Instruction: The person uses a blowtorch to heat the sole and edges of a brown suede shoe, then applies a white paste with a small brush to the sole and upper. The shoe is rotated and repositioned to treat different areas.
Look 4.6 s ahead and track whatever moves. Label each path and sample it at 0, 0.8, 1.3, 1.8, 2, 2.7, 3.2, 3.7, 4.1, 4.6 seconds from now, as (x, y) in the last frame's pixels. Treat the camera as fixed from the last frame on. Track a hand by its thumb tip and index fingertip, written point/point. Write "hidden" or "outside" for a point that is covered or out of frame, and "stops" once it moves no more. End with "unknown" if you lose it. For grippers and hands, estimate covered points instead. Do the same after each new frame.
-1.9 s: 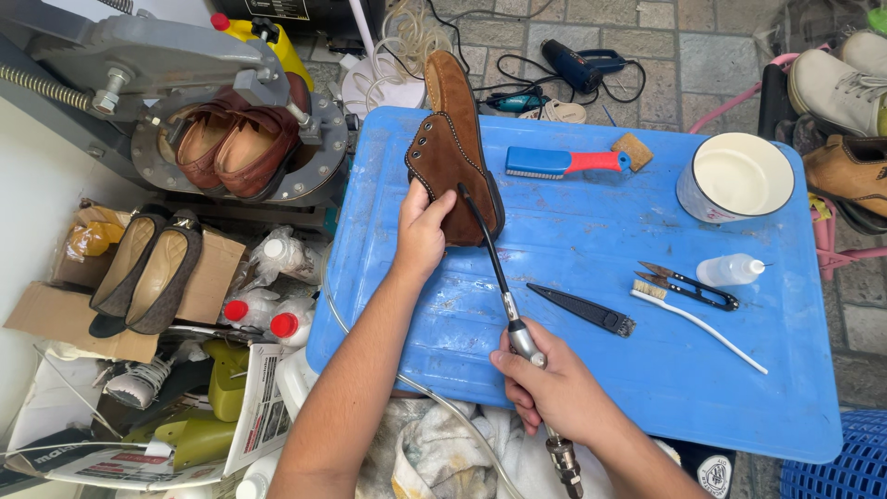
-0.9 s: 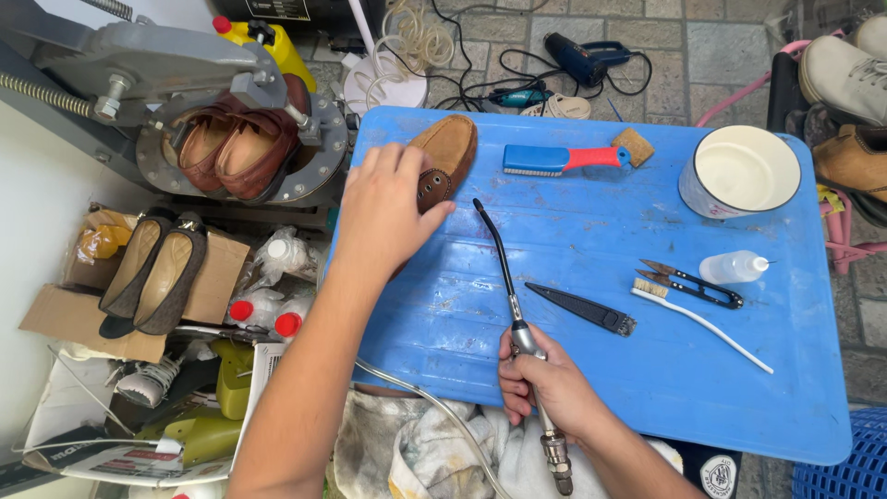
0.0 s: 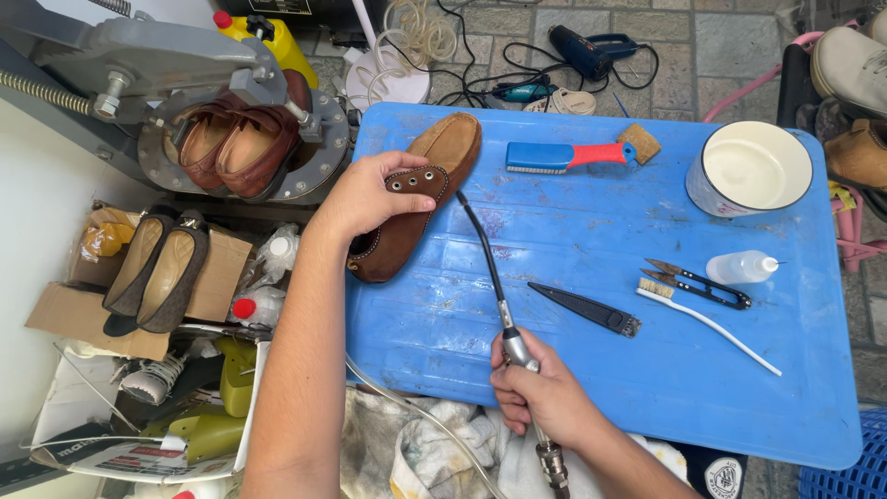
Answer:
brown suede shoe: (414, 195) (415, 196) (417, 194) (417, 195) (417, 195) (417, 195) (414, 197) (430, 176) (430, 165) (441, 165)
metal torch gun with long black nozzle: (511, 337) (493, 343) (485, 352) (477, 364) (491, 352) (486, 350) (503, 338) (504, 343) (502, 349) (493, 361)
left hand: (431, 208)/(427, 167) (423, 232)/(433, 182) (410, 190)/(426, 189) (404, 174)/(420, 179) (403, 172)/(421, 181) (399, 167)/(421, 185) (403, 173)/(422, 180) (428, 184)/(409, 190) (394, 143)/(398, 171) (402, 142)/(410, 166)
right hand: (494, 377)/(497, 367) (481, 387)/(485, 376) (475, 398)/(480, 388) (470, 411)/(473, 399) (477, 398)/(480, 387) (474, 394)/(479, 385) (489, 378)/(481, 363) (488, 383)/(485, 369) (483, 392)/(485, 379) (474, 406)/(478, 393)

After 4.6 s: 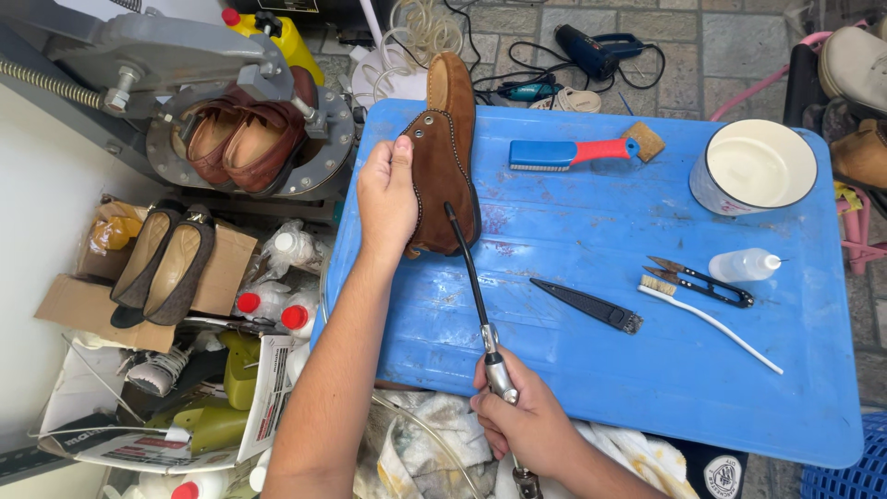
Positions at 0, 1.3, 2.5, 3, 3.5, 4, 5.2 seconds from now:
brown suede shoe: (443, 162) (405, 196) (409, 180) stops
metal torch gun with long black nozzle: (493, 358) (517, 341) (469, 368) (470, 365) (486, 352) (504, 336) (501, 330)
left hand: (404, 138)/(412, 162) (364, 162)/(374, 181) (358, 148)/(357, 166) (359, 149)/(358, 166) stops
right hand: (473, 403)/(478, 390) (492, 378)/(491, 361) (456, 412)/(458, 402) (458, 409)/(460, 399) (469, 395)/(471, 386) (484, 376)/(487, 368) (481, 373)/(484, 363)

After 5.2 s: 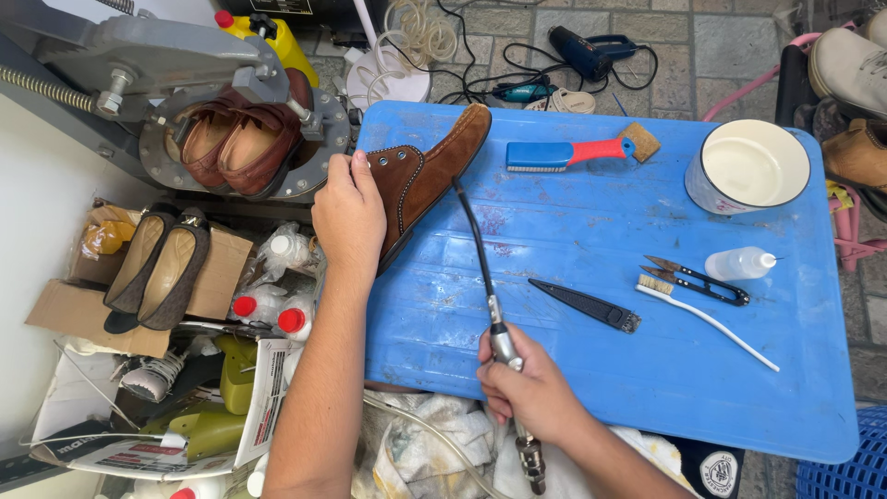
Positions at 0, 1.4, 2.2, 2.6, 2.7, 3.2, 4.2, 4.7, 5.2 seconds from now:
brown suede shoe: (412, 183) (427, 194) (434, 206) (434, 206) (434, 206) (434, 206) (434, 206) (440, 203) (491, 258)
metal torch gun with long black nozzle: (499, 330) (513, 332) (496, 329) (228, 361) (149, 368) (165, 452) (229, 414) (229, 414) hidden
white toothbrush: (707, 317) (707, 317) (707, 317) (707, 317) (707, 317) (707, 317) (695, 309) (690, 305) (701, 328)
left hand: (360, 154)/(360, 173) (392, 170)/(383, 183) (464, 387)/(442, 334) (278, 371)/(275, 376) (227, 371)/(229, 371) (199, 415)/(198, 411) (238, 343)/(222, 340) (432, 250)/(394, 238) (472, 310)/(467, 290)
right hand: (480, 373)/(483, 363) (498, 376)/(491, 349) (484, 384)/(473, 314) (419, 449)/(400, 405) (415, 448)/(396, 406) (415, 433)/(390, 398) (649, 305)/(648, 288) (708, 327)/(714, 311) (757, 335)/(755, 321)

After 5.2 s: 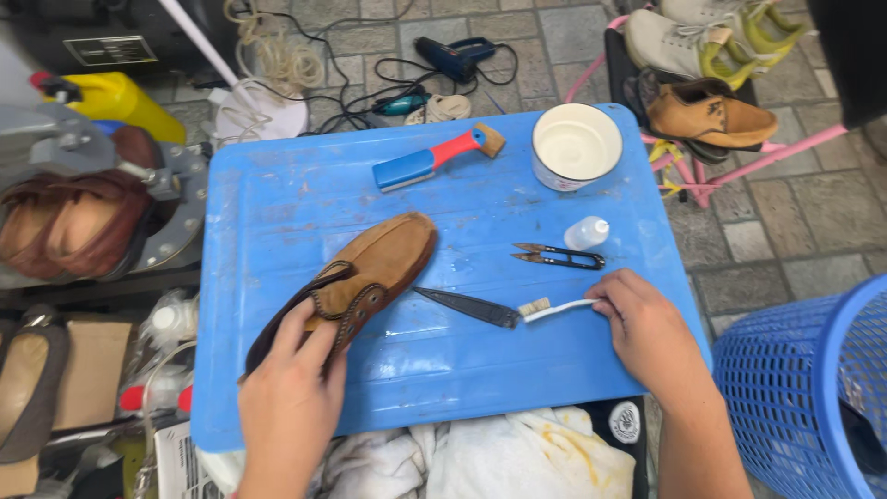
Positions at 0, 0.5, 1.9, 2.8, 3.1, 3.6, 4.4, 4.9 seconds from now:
brown suede shoe: (349, 292) (354, 314) (356, 308) (356, 308) (358, 309) (358, 311) (336, 318) (335, 343)
white toothbrush: (561, 306) (605, 224) (550, 207) (639, 234) (632, 209) (634, 243) (612, 174) (580, 159)
small translucent squeeze bottle: (586, 233) (573, 232) (378, 166) (262, 172) stops
black thread snips: (560, 256) (560, 256) (528, 260) (609, 262) stops
left hand: (341, 349)/(331, 331) (305, 345)/(283, 347) (398, 189)/(380, 167) (267, 235)/(253, 229) (318, 310)/(318, 300) (291, 317)/(289, 307) (325, 380)/(297, 358) (337, 421)/(317, 411)
right hand: (601, 302)/(597, 290) (569, 252)/(598, 219) (511, 244)/(521, 219) (622, 248)/(642, 226) (628, 226)/(643, 211) (644, 255)/(654, 247) (626, 192)/(633, 181) (610, 163)/(607, 160)

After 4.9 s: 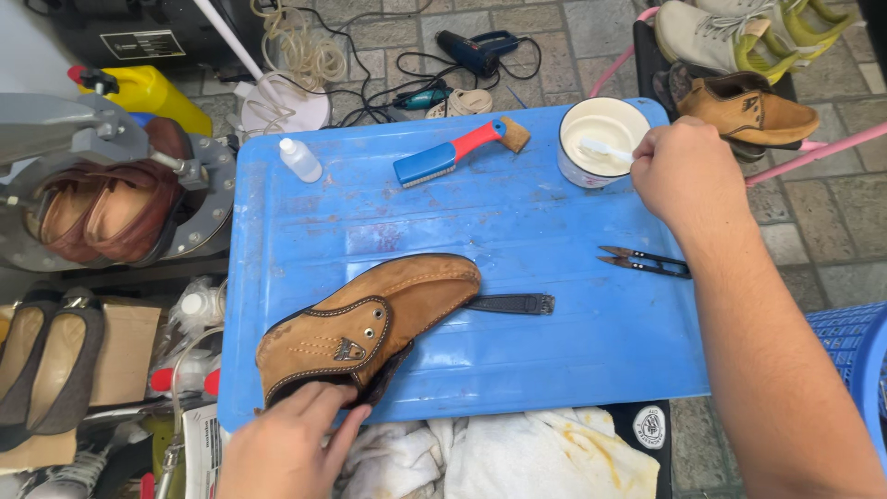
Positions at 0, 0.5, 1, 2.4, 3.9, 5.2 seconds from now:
brown suede shoe: (363, 328) (365, 339) (354, 312) (388, 285) (391, 290) (393, 282)
white toothbrush: (617, 154) (611, 159) (650, 144) (426, 346) (615, 137) (615, 145)
left hand: (363, 405)/(344, 394) (363, 323)/(342, 309) (338, 300)/(342, 256) (374, 274)/(369, 235) (378, 279)/(373, 239) (383, 270)/(376, 252)
right hand: (648, 158)/(646, 155) (648, 157)/(650, 162) (649, 163)/(660, 150) (450, 344)/(441, 334) (628, 164)/(619, 148) (636, 153)/(636, 154)

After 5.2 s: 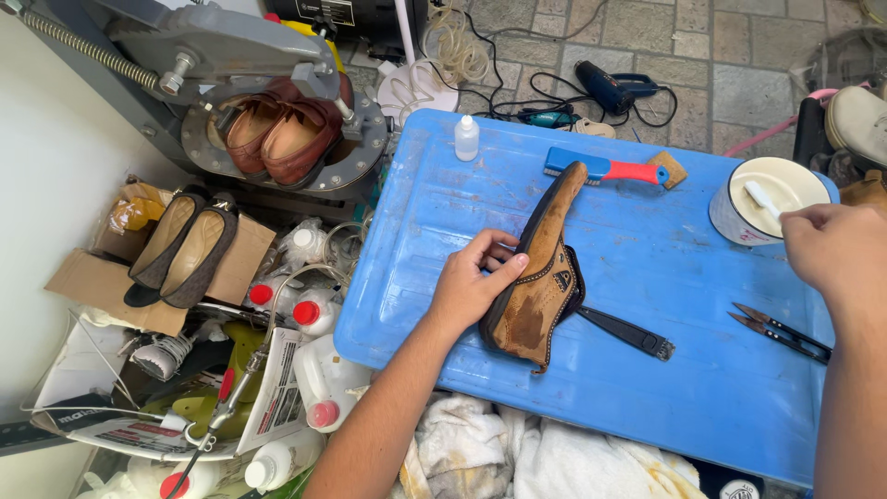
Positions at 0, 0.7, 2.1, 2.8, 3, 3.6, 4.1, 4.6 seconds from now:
brown suede shoe: (536, 274) (543, 278) (553, 278) (554, 277) (560, 277) (564, 276) stops
white toothbrush: (773, 211) (766, 213) (576, 337) (573, 336) (559, 365) (571, 363) (591, 349) (596, 366)
left hand: (525, 261)/(516, 244) (526, 272)/(524, 238) (531, 280)/(537, 247) (544, 280)/(536, 242) (557, 283)/(536, 245) (567, 286)/(517, 288) stops
right hand: (798, 224)/(795, 226) (783, 224)/(796, 225) (606, 351)/(603, 333) (593, 365)/(587, 343) (592, 378)/(585, 357) (607, 376)/(603, 358) (613, 373)/(610, 358) (617, 378)/(615, 366)

